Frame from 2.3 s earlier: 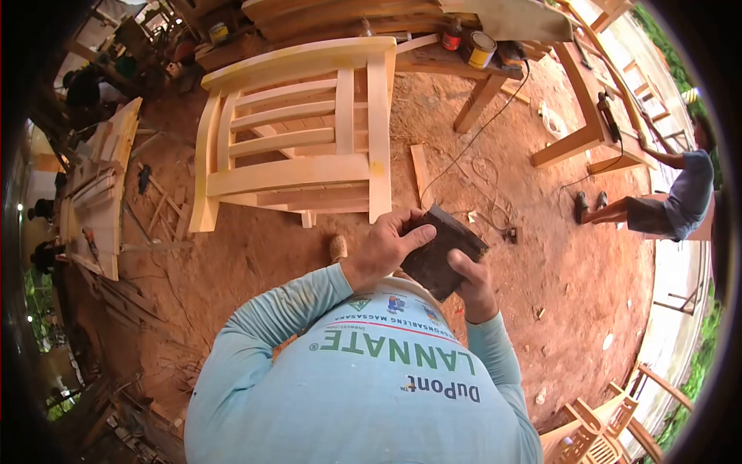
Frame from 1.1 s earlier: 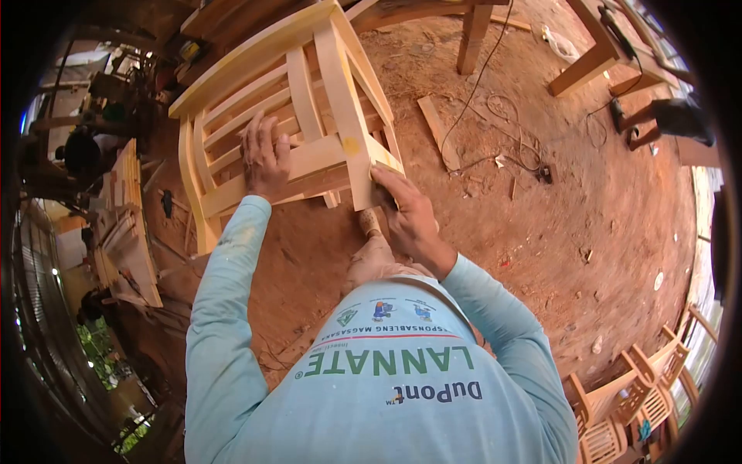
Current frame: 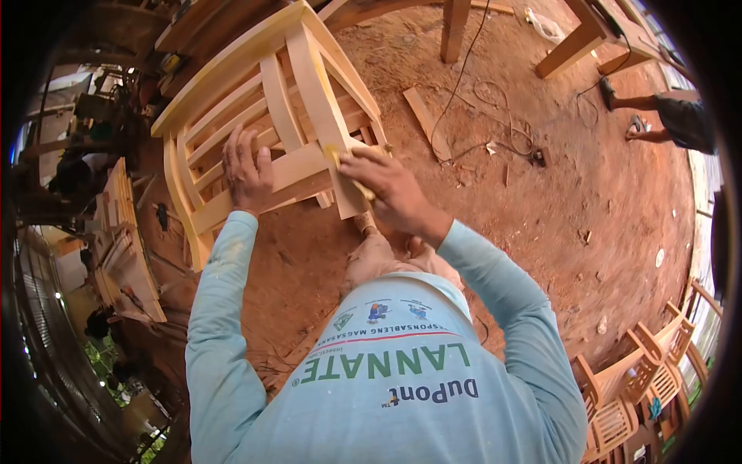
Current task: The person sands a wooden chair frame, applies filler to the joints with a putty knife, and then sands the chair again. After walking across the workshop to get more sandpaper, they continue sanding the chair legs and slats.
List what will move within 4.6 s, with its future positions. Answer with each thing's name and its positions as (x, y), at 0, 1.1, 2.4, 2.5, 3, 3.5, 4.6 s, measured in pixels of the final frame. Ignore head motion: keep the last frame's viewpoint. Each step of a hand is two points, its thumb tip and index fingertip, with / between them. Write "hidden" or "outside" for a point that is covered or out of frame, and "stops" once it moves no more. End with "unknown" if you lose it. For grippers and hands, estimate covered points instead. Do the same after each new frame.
dark sandpaper sheet with tan backing: (357, 181) (391, 90) (349, 57) (335, 11) (346, 67) (366, 132) (310, 64)
right hand: (376, 187)/(350, 171) (399, 91)/(381, 72) (362, 88)/(325, 77) (336, 47)/(309, 28) (365, 101)/(326, 84) (397, 183)/(355, 154) (328, 65)/(297, 66)

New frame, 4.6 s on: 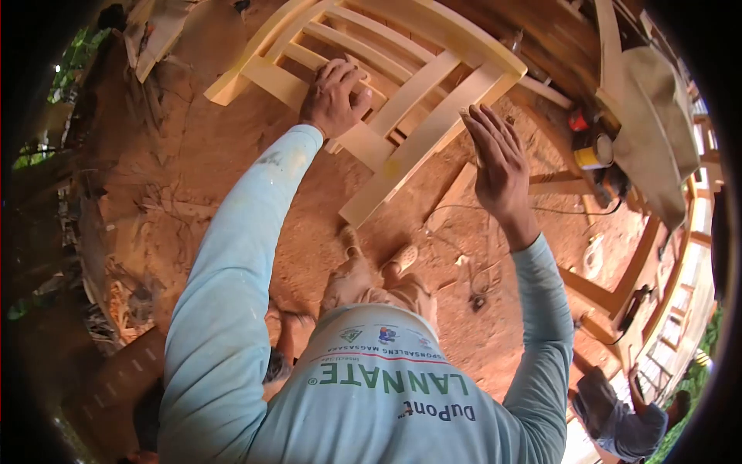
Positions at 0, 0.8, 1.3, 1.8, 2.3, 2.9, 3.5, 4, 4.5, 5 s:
dark sandpaper sheet with tan backing: (473, 130) (421, 116) (336, 194) (351, 143) (345, 166) (396, 212) (363, 247) (361, 255) (368, 268) (395, 276)
right hand: (478, 146)/(468, 120) (418, 140)/(399, 129) (339, 214)/(326, 207) (359, 162)/(336, 154) (354, 182)/(326, 176) (402, 211)/(395, 183) (374, 257)/(366, 227) (379, 267)/(372, 234) (392, 274)/(385, 246) (393, 282)/(389, 259)

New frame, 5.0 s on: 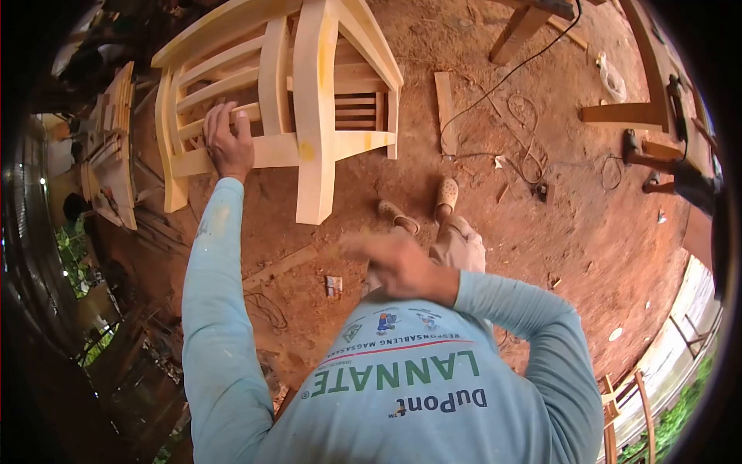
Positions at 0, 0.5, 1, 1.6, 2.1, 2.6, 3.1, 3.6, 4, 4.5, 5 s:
dark sandpaper sheet with tan backing: (369, 247) (369, 247) (391, 197) (411, 214) (375, 219) (300, 225) (277, 250) (288, 222) (282, 227) (286, 223) (288, 214)
left hand: (241, 112)/(234, 104) (241, 114)/(234, 105) (310, 180)/(297, 159) (379, 211)/(392, 194) (243, 183)/(255, 163) (280, 220)/(287, 211) (258, 222)/(284, 227) (278, 221)/(289, 211) (287, 192)/(295, 195) (282, 195)/(289, 197) (273, 195)/(278, 193)
right hand: (375, 252)/(345, 237) (371, 256)/(346, 250) (414, 172)/(405, 164) (412, 198)/(438, 142) (364, 183)/(390, 169) (311, 222)/(329, 211) (304, 242)/(299, 229) (306, 218)/(318, 211) (294, 216)/(308, 213) (294, 214)/(309, 217) (299, 208)/(312, 212)

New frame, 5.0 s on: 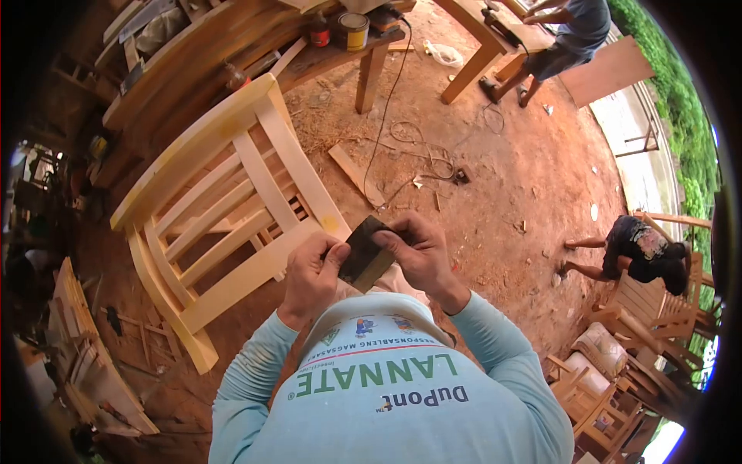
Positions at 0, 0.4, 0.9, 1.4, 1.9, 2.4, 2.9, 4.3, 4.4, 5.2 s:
dark sandpaper sheet with tan backing: (368, 253) (373, 242) (358, 236) (362, 233) (370, 241) (375, 252) (403, 236) (384, 272) (375, 261) (373, 256)
left hand: (346, 248)/(343, 250) (346, 258)/(346, 260) (352, 234)/(344, 229) (371, 247)/(357, 230) (356, 247)/(355, 248) (365, 252)/(371, 253) (340, 243)/(342, 234) (231, 161)/(223, 162) stops
right hand: (378, 236)/(386, 236) (388, 228)/(391, 227) (375, 232)/(373, 227) (371, 237)/(362, 229) (386, 216)/(376, 220) (410, 223)/(370, 211) (403, 209)/(396, 213) (358, 249)/(376, 254) (353, 244)/(370, 248) (352, 239)/(368, 244)

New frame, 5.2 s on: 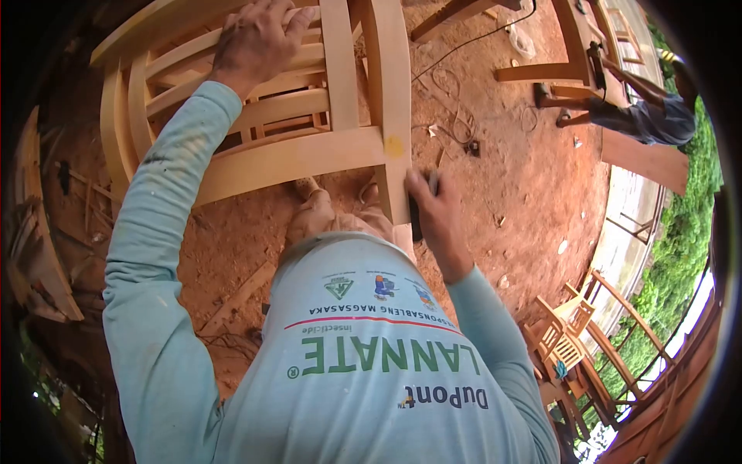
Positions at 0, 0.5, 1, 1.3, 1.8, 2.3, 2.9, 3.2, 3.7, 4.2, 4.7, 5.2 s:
dark sandpaper sheet with tan backing: (421, 205) (417, 209) (420, 219) (416, 209) (413, 207) (418, 214) (416, 198) (418, 191) (426, 209) (420, 154) (443, 229) (433, 242)
left hand: (309, 11)/(291, 11) (312, 11)/(289, 15) (307, 12)/(287, 17) (310, 13)/(286, 17) (306, 10)/(283, 12) (306, 11)/(284, 14) (308, 11)/(287, 14) (309, 12)/(289, 13) (306, 12)/(288, 11) (306, 12)/(286, 12) (310, 10)/(291, 12) (315, 28)/(314, 21)
right hand: (410, 177)/(417, 188) (405, 184)/(412, 188) (401, 190)/(410, 196) (395, 185)/(408, 191) (396, 191)/(412, 198) (401, 182)/(412, 189) (402, 176)/(407, 181) (406, 173)/(411, 180) (412, 173)/(417, 183) (413, 127)/(416, 138) (444, 210)/(445, 219) (431, 227)/(435, 234)

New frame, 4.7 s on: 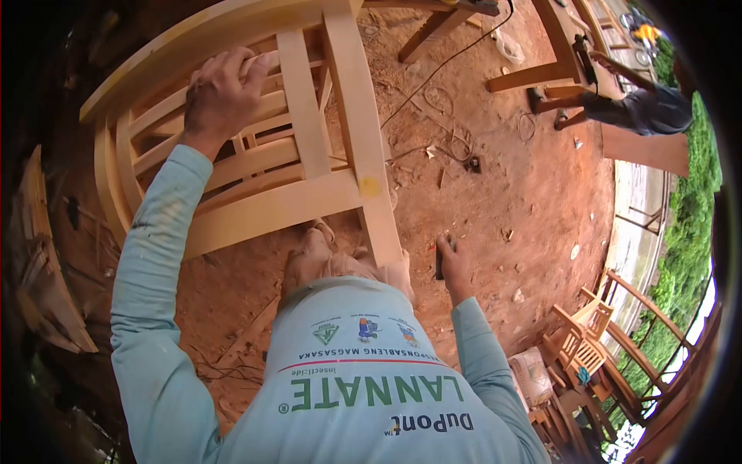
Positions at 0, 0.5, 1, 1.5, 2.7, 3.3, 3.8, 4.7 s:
dark sandpaper sheet with tan backing: (441, 258) (433, 270) (432, 271) (412, 255) (410, 250) (399, 216) (421, 273) (432, 239)
left hand: (266, 58)/(251, 62) (268, 80)/(267, 73) (391, 287)/(401, 242) (332, 205)/(349, 166) (292, 179)/(254, 107) (290, 179)/(250, 107) (303, 176)/(272, 111) (420, 263)/(421, 222)
right hand: (440, 238)/(443, 246) (430, 255)/(436, 261) (429, 254)/(435, 259) (411, 234)/(396, 240) (396, 226)/(387, 230) (396, 197)/(382, 206) (415, 255)/(402, 250) (437, 224)/(429, 227)

